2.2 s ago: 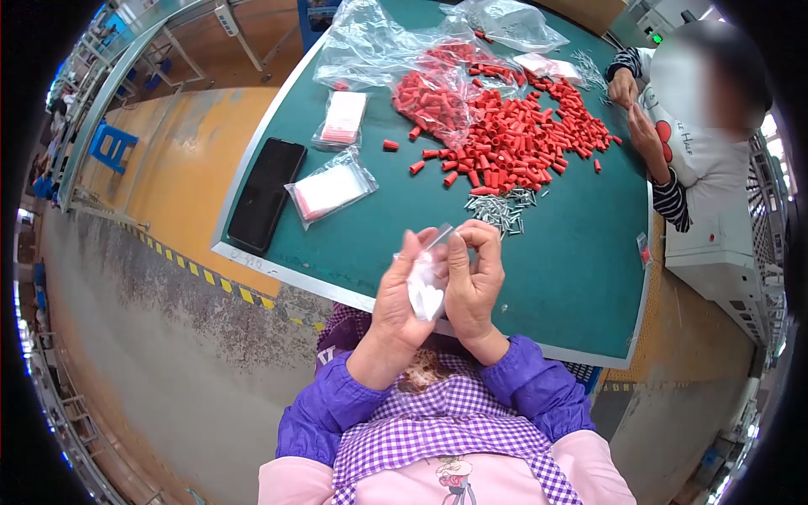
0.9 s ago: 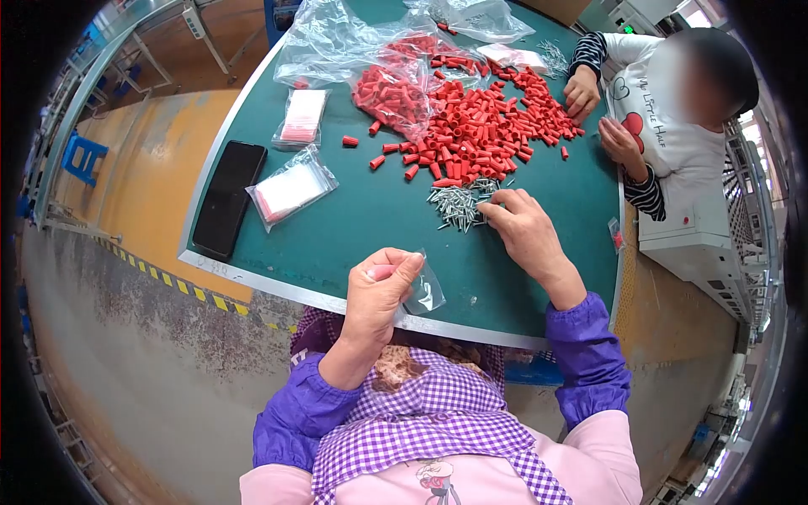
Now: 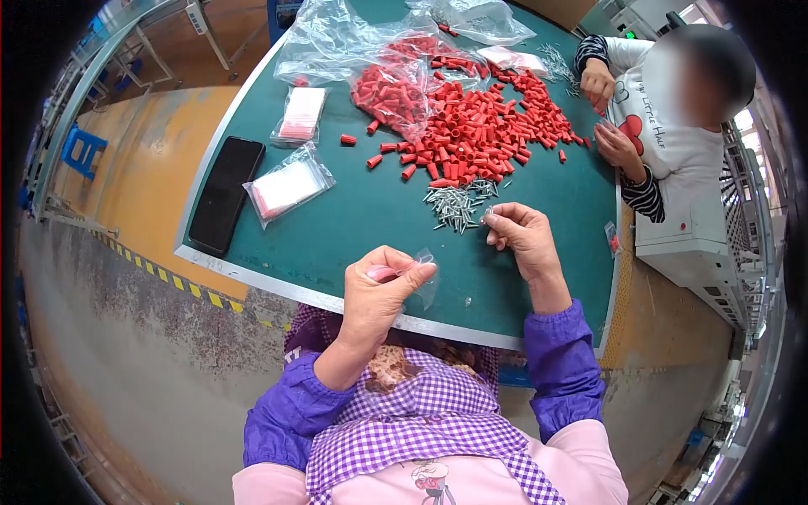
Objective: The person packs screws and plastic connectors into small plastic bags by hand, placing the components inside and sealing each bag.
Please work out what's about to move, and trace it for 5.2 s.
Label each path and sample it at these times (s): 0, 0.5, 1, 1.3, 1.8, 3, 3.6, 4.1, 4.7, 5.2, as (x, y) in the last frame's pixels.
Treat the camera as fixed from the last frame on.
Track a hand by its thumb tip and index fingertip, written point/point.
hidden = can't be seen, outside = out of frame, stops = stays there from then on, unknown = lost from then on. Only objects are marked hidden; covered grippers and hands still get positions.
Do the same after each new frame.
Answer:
stack of small zip bags: (384, 275) (388, 273) (397, 274) (386, 270) (355, 256) (361, 258) (354, 263) (374, 277) (397, 282) (396, 285)
small clear zip bag: (425, 279) (424, 266) (420, 264) (420, 254) (388, 236) (393, 236) (413, 250) (427, 268) (601, 249) (601, 249)
few small silver screws: (487, 215) (484, 212) (418, 263) hidden hidden hidden hidden hidden hidden hidden
pair of red plastic connectors: hidden hidden hidden hidden (404, 168) hidden (414, 256) (505, 252) (601, 249) (601, 249)
left hand: (427, 268)/(422, 261) (427, 268)/(416, 266) (426, 267)/(413, 256) (418, 266)/(405, 256) (386, 244)/(371, 239) (390, 243)/(384, 221) (389, 248)/(389, 242) (417, 267)/(415, 263) (395, 239)/(408, 225) (375, 239)/(399, 231)
right hand: (489, 215)/(487, 213) (488, 212)/(485, 210) (432, 263)/(430, 255) (426, 186)/(419, 172) (397, 177)/(397, 162) (394, 238)/(396, 225) (418, 238)/(415, 236) (426, 262)/(428, 265) (445, 275)/(444, 274) (426, 252)/(425, 250)

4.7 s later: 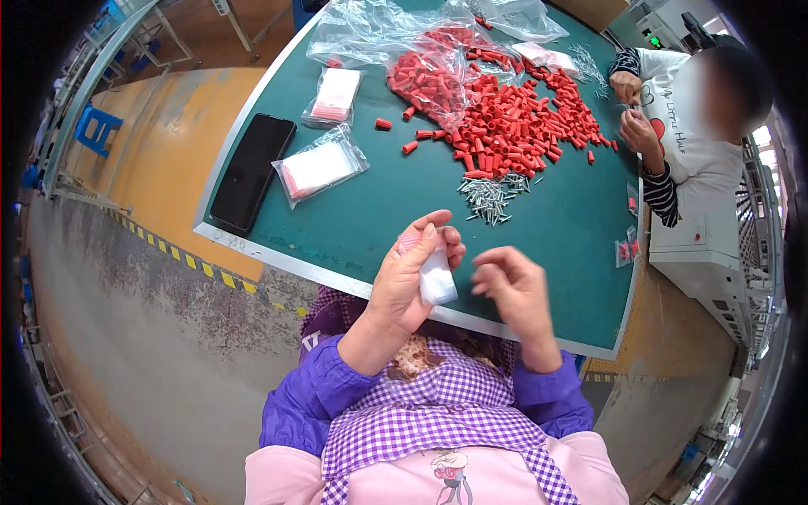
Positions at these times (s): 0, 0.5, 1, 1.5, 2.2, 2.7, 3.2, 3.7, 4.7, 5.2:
stack of small zip bags: (432, 270) (429, 273) (419, 285) (412, 264) (422, 266) (429, 265) (405, 256) (380, 233) (401, 248) (410, 255)
small clear zip bag: hidden (450, 251) (456, 275) (449, 271) (448, 256) (449, 253) (429, 238) (403, 215) (453, 243) (459, 251)
few small silver screws: hidden hidden hidden (502, 222) (503, 225) (451, 246) hidden hidden hidden hidden
pair of red plastic connectors: hidden hidden hidden hidden hidden hidden (407, 145) (416, 192) (459, 249) (458, 259)
left hand: (433, 226)/(445, 214) (412, 225)/(434, 219) (449, 248)/(454, 245) (459, 251)/(453, 258) (458, 264)/(439, 265) (449, 257)/(437, 249) (436, 249)/(416, 240) (413, 224)/(389, 218) (438, 241)/(438, 228) (454, 248)/(453, 244)
right hand: (478, 266)/(476, 265) (462, 242)/(460, 240) (459, 260)/(455, 264) (508, 228)/(509, 216) (501, 231)/(503, 228) (463, 256)/(465, 245) (418, 148)/(411, 134) (414, 204)/(412, 190) (468, 226)/(464, 225) (470, 242)/(470, 243)

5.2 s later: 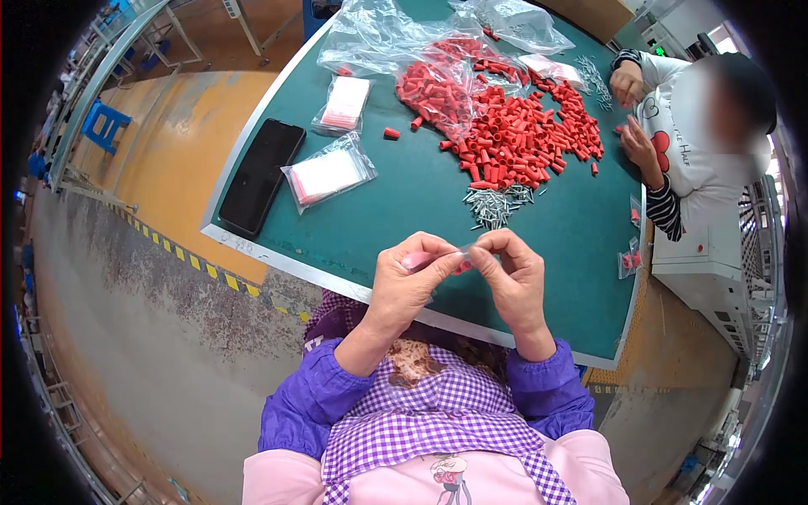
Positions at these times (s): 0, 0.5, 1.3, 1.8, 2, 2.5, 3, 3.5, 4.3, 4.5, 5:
stack of small zip bags: (415, 263) (424, 276) (436, 284) (429, 292) (421, 275) (424, 274) (430, 277) (436, 276) (437, 274) (437, 273) (428, 266)
small clear zip bag: (463, 260) (578, 243) (617, 252) stops
small clear zip bag: hidden hidden (465, 265) (465, 281) (460, 278) (455, 282) (463, 271) (463, 268) (461, 265) (462, 263) (453, 256)
pair of red plastic connectors: (462, 268) (579, 251) (619, 253) stops
red plastic connector: hidden hidden hidden hidden hidden hidden hidden (479, 186) (479, 186) (479, 186) (433, 200)
left hand: (459, 256)/(457, 252) (432, 237)/(447, 226) (426, 236)/(444, 230) (460, 256)/(466, 252) (457, 257)/(461, 257) (466, 269)/(463, 265) (470, 280)/(458, 274) (470, 272)/(458, 266) (468, 276)/(456, 260) (469, 275)/(457, 259) (461, 264)/(449, 251)
right hand: (474, 251)/(474, 252) (590, 237)/(593, 237) (478, 257)/(472, 260) (468, 267)/(465, 269) (499, 239)/(499, 247) (504, 229)/(511, 226) (521, 234)/(522, 229) (509, 240)/(509, 231) (497, 238)/(498, 230) (495, 187)/(494, 180) (490, 183)/(486, 170)

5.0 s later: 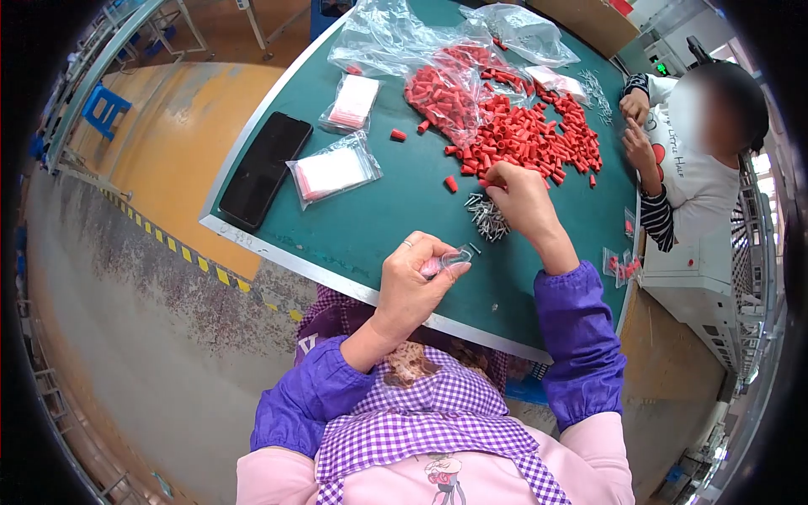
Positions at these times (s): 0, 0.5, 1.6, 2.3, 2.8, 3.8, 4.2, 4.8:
stack of small zip bags: (431, 268) (435, 248) (419, 259) (417, 262) (428, 279) (439, 316) (452, 300) (450, 297)
small clear zip bag: (456, 259) (452, 239) (463, 253) (463, 252) (464, 272) (495, 294) (624, 301) (624, 301)
pair of red plastic connectors: (485, 183) (468, 227) (464, 258) (466, 258) (478, 272) (498, 298) (623, 298) (623, 298)
left hand: (463, 267)/(452, 254) (460, 244)/(454, 230) (454, 250)/(451, 241) (458, 258)/(457, 250) (467, 277)/(465, 269) (467, 296)/(475, 285) (455, 260)/(468, 246) (444, 255)/(463, 243)
right hand: (492, 190)/(490, 177) (470, 230)/(474, 214) (490, 240)/(487, 241) (485, 249)/(481, 246) (478, 272)/(474, 267) (518, 304)/(521, 300) (493, 293)/(491, 294) (484, 270)/(481, 270)

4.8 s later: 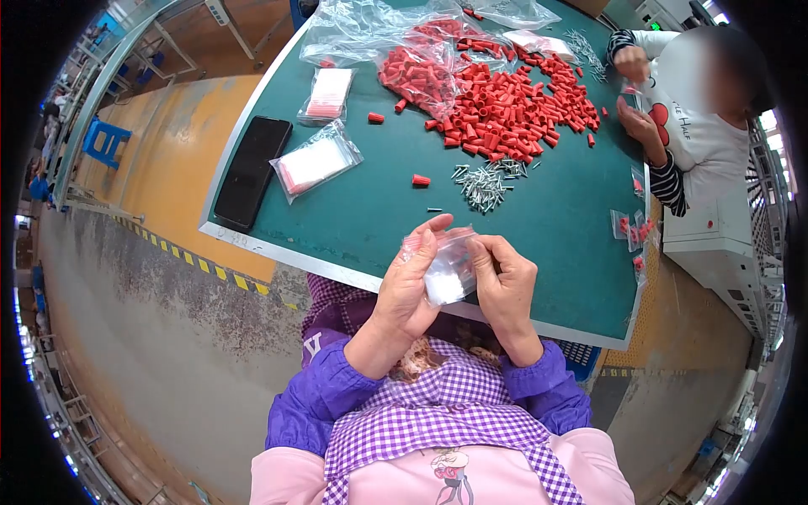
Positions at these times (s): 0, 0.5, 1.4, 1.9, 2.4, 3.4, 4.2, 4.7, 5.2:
stack of small zip bags: (438, 274) (420, 261) (424, 261) (430, 255) (426, 253) (393, 238) (399, 225) (394, 228) (425, 239)
small clear zip bag: (456, 254) (466, 264) (465, 258) (461, 244) (453, 237) (416, 220) (419, 209) (415, 209) (438, 228)
few small silver screws: hidden hidden (503, 203) (489, 214) (455, 231) hidden hidden hidden hidden
red plastic connector: (420, 181) (420, 181) (420, 181) (420, 181) (420, 181) (448, 139) hidden hidden hidden
red plastic connector: hidden hidden hidden hidden hidden hidden (464, 298) (452, 261) (438, 218)
left hand: (425, 230)/(447, 217) (452, 243)/(459, 246) (467, 259)/(462, 254) (467, 253)/(449, 248) (458, 249)/(443, 236) (427, 228)/(409, 222) (430, 220)/(415, 208) (423, 217)/(409, 209) (447, 233)/(433, 218)
right hand: (472, 242)/(470, 242) (479, 239)/(478, 241) (504, 199)/(504, 197) (492, 218)/(491, 209) (466, 241)/(466, 229) (447, 140)/(446, 131) (455, 200)/(457, 193) (452, 312)/(459, 293) (456, 228)/(460, 215)

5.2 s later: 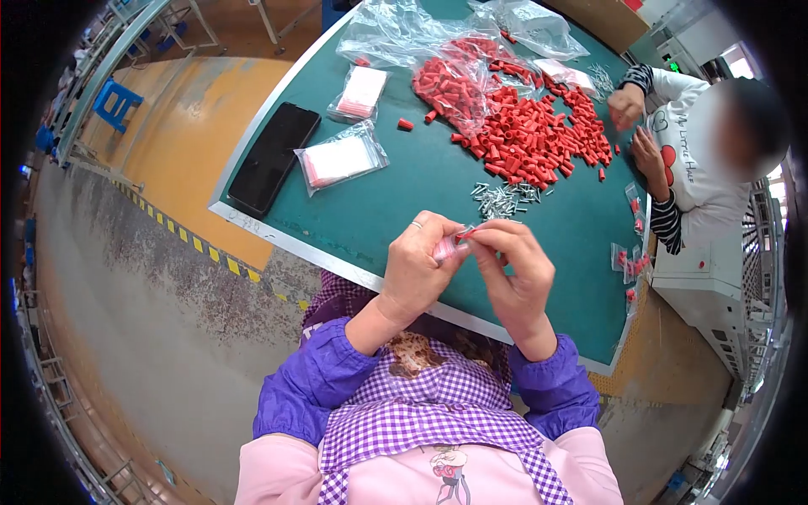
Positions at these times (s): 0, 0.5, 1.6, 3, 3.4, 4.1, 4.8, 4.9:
stack of small zip bags: (444, 250) (434, 245) (446, 256) (436, 262) (430, 259) (431, 257) (440, 253) (441, 252)
small clear zip bag: (460, 241) (473, 253) (491, 263) (614, 275) stops
small clear zip bag: hidden hidden hidden (472, 273) (468, 274) (470, 268) (473, 251) (474, 250)
red plastic connector: (465, 232) (477, 253) (496, 271) (619, 273) stops
left hand: (466, 246)/(455, 231) (467, 244)/(476, 229) (475, 244)/(478, 240) (471, 253)/(474, 251) (466, 251)/(470, 248) (472, 254)/(468, 251) (480, 253)/(474, 247) (479, 252)/(474, 246)
right hand: (480, 244)/(486, 233) (485, 234)/(481, 235) (506, 251)/(506, 251) (480, 265)/(477, 265) (510, 226)/(514, 212) (510, 229)/(514, 223) (525, 217)/(522, 215) (528, 215)/(524, 213)

